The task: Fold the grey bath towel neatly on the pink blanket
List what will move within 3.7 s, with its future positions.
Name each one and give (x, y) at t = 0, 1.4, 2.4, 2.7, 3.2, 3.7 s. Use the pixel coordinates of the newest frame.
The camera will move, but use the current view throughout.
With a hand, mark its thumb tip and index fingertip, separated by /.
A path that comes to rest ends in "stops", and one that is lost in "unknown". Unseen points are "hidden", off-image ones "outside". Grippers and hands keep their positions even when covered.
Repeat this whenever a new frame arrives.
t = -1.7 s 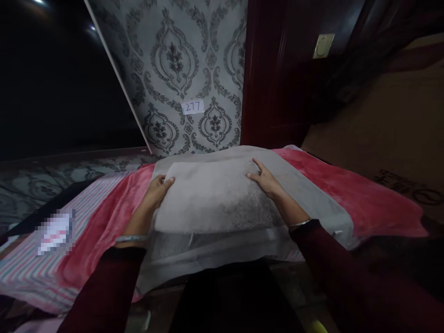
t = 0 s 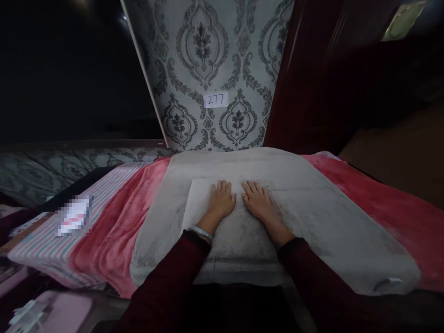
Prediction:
left hand: (234, 195)/(230, 184) (229, 178)/(233, 177) (199, 185)/(204, 181) (240, 208)/(245, 202) (179, 208)/(178, 206) (213, 179)/(215, 174)
right hand: (244, 195)/(241, 185) (283, 179)/(275, 172) (293, 180)/(277, 173) (294, 198)/(281, 187) (293, 197)/(278, 187) (284, 167)/(270, 163)

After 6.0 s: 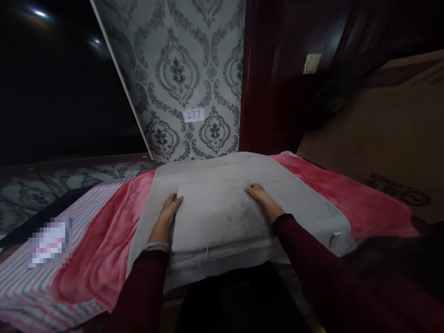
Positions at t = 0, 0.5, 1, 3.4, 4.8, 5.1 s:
left hand: (185, 196)/(181, 194) (186, 198)/(185, 200) (185, 198)/(185, 199) (173, 197)/(174, 198) (213, 184)/(212, 177) (236, 188)/(236, 182)
right hand: (244, 189)/(243, 186) (246, 188)/(248, 188) (245, 193)/(246, 192) (247, 173)/(245, 170) (256, 177)/(250, 175) (254, 177)/(249, 175)

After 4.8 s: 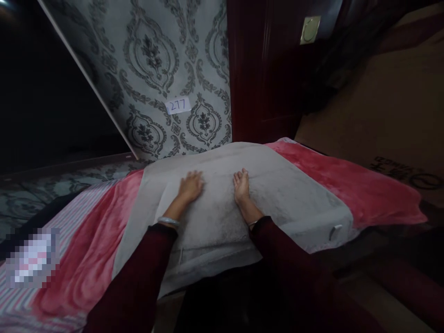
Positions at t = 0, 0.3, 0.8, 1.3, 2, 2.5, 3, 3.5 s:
left hand: (203, 182)/(202, 173) (228, 184)/(229, 177) (181, 191)/(180, 184) (220, 207)/(221, 194) (183, 221)/(178, 207) (223, 223)/(224, 207) (221, 230)/(216, 211) (186, 204)/(185, 194)
right hand: (248, 171)/(243, 168) (247, 171)/(242, 168) (246, 172)/(242, 168) (251, 179)/(245, 173) (250, 186)/(243, 180) (254, 193)/(246, 184) (252, 197)/(245, 188) (247, 167)/(242, 162)

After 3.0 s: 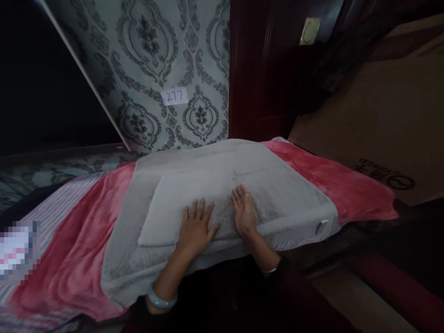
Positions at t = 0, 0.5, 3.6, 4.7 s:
folded grey bath towel: (199, 205) (199, 205) (189, 154) (202, 210)
left hand: (216, 224)/(211, 205) (181, 198)/(179, 188) (146, 153)/(142, 144) unknown
right hand: (247, 192)/(240, 184) (244, 163)/(238, 158) (232, 144)/(234, 139) (233, 194)/(237, 182)

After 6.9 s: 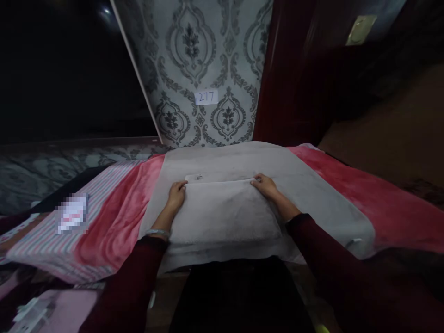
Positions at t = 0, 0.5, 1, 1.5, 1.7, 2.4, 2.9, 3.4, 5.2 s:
left hand: (184, 188)/(188, 183) (186, 187)/(185, 188) (185, 186)/(185, 188) (184, 185)/(184, 186) (185, 185)/(184, 186) (184, 184)/(184, 184) (209, 199)/(209, 187) (209, 199)/(207, 186) (188, 188)/(183, 181)
right hand: (251, 183)/(252, 181) (250, 184)/(251, 184) (251, 184)/(251, 183) (252, 182)/(253, 188) (253, 182)/(253, 188) (257, 183)/(255, 186) (259, 198)/(256, 188) (235, 193)/(242, 180) (248, 188)/(255, 177)

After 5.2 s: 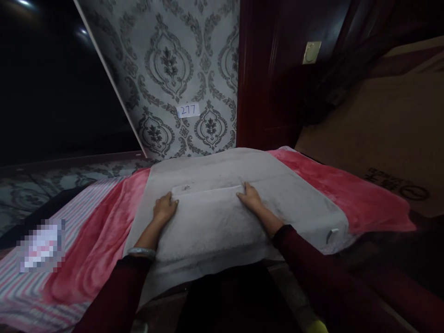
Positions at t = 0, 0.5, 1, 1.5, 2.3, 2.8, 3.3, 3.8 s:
folded grey bath towel: (209, 218) (209, 217) (208, 215) (206, 187) (210, 211) stops

